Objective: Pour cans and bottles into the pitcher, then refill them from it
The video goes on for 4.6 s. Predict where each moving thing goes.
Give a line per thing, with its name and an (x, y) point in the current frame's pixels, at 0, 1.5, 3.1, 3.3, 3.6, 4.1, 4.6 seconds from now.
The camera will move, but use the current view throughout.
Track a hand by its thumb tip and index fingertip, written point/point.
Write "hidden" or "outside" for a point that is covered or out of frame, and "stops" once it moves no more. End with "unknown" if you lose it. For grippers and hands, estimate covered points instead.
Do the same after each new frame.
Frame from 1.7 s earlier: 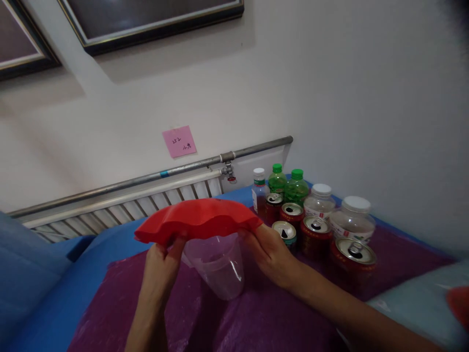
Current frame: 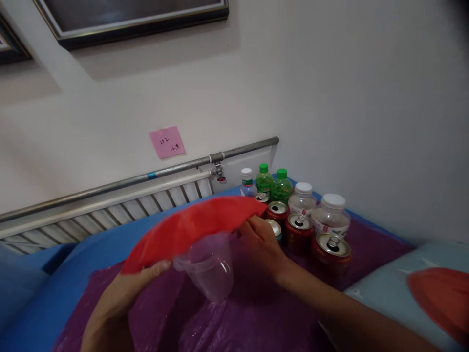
red scalloped plastic dish: (193, 226) (212, 226) stops
clear plastic pitcher: (208, 268) (218, 288) (211, 295) stops
green sugarcane juice can: (273, 232) (273, 232) (259, 222) (256, 225) (231, 253) (172, 253) (161, 247)
right hand: (236, 214)/(231, 230) (226, 236)/(224, 234) (258, 228)/(251, 190) (253, 232)/(257, 182) (225, 270)/(237, 207) (217, 267)/(216, 214) (228, 258)/(219, 227)

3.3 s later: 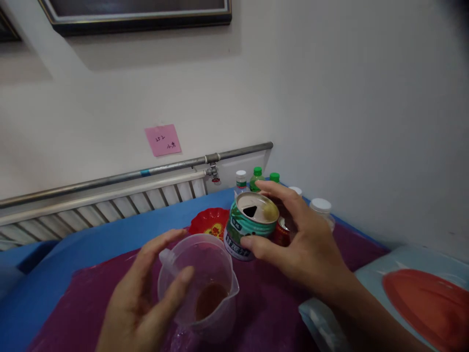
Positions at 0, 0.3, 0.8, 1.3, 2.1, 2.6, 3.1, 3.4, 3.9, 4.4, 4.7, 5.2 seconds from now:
green sugarcane juice can: (249, 225) (225, 251) (164, 251) (152, 245) (153, 257) (160, 264) (167, 263) (170, 258) (171, 258) (170, 258) (168, 255) (166, 254)
left hand: (180, 269)/(172, 236) (222, 293)/(198, 230) (177, 273)/(153, 230) (166, 262)/(145, 224) (147, 270)/(148, 231) (152, 283)/(145, 235) (168, 280)/(159, 231) (177, 273)/(163, 224) (178, 272)/(164, 225) (178, 272)/(164, 225) (176, 271)/(159, 223) (173, 268)/(155, 221)
right hand: (246, 231)/(252, 183) (219, 267)/(233, 206) (211, 264)/(212, 213) (221, 256)/(214, 226) (215, 258)/(208, 237) (214, 254)/(206, 245) (214, 254)/(205, 248) (214, 253)/(207, 251) (214, 253)/(206, 250) (214, 253)/(205, 248) stops

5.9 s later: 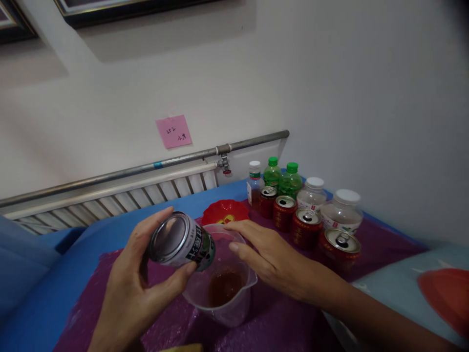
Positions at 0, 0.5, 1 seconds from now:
left hand: (188, 255)/(169, 212) (180, 252)/(156, 211) (176, 252)/(154, 214)

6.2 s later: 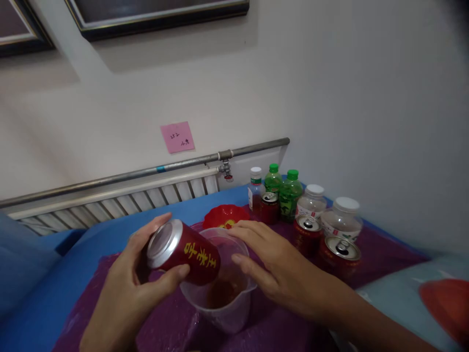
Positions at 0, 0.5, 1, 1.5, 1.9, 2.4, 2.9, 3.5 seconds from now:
red can with large yellow characters: (185, 252) (190, 244) (188, 242) (183, 240) (181, 240) (172, 247) (167, 251) (152, 225)
left hand: (184, 256)/(165, 220) (193, 249)/(167, 213) (192, 246)/(165, 211) (182, 244)/(154, 212) (180, 248)/(149, 212) unknown
right hand: (236, 256)/(223, 237) (234, 255)/(226, 249) (233, 254)/(217, 237) (233, 253)/(218, 239) (232, 253)/(219, 240) (233, 254)/(219, 240) (233, 253)/(220, 242) (232, 252)/(221, 246)

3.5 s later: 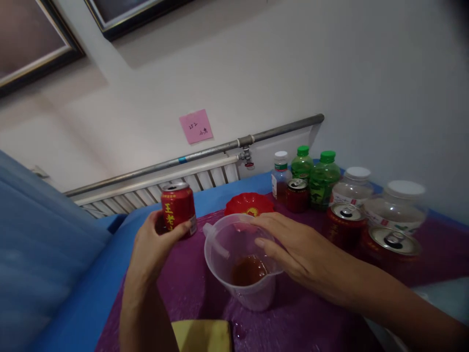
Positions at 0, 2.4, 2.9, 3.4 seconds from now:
red can with large yellow characters: (179, 209) (165, 241) stops
red can with black top band: (297, 195) (292, 188) (315, 229) (234, 243)
left hand: (187, 218)/(173, 212) (197, 243)/(190, 235) unknown
right hand: (257, 238)/(245, 231) (295, 190)/(291, 191) (358, 233)/(354, 230) (353, 278)/(346, 190)

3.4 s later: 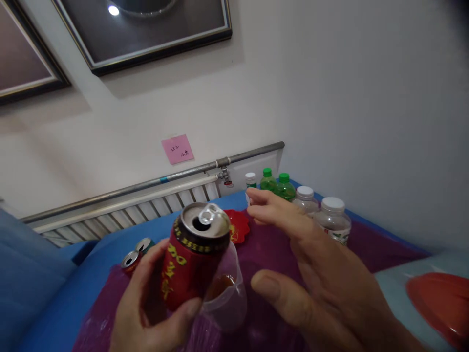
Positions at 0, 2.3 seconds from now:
red can with black top band: (194, 258) (176, 248)
left hand: (196, 290)/(170, 246) (180, 252)/(152, 225)
right hand: (253, 272)/(248, 214) (222, 250)/(209, 245)

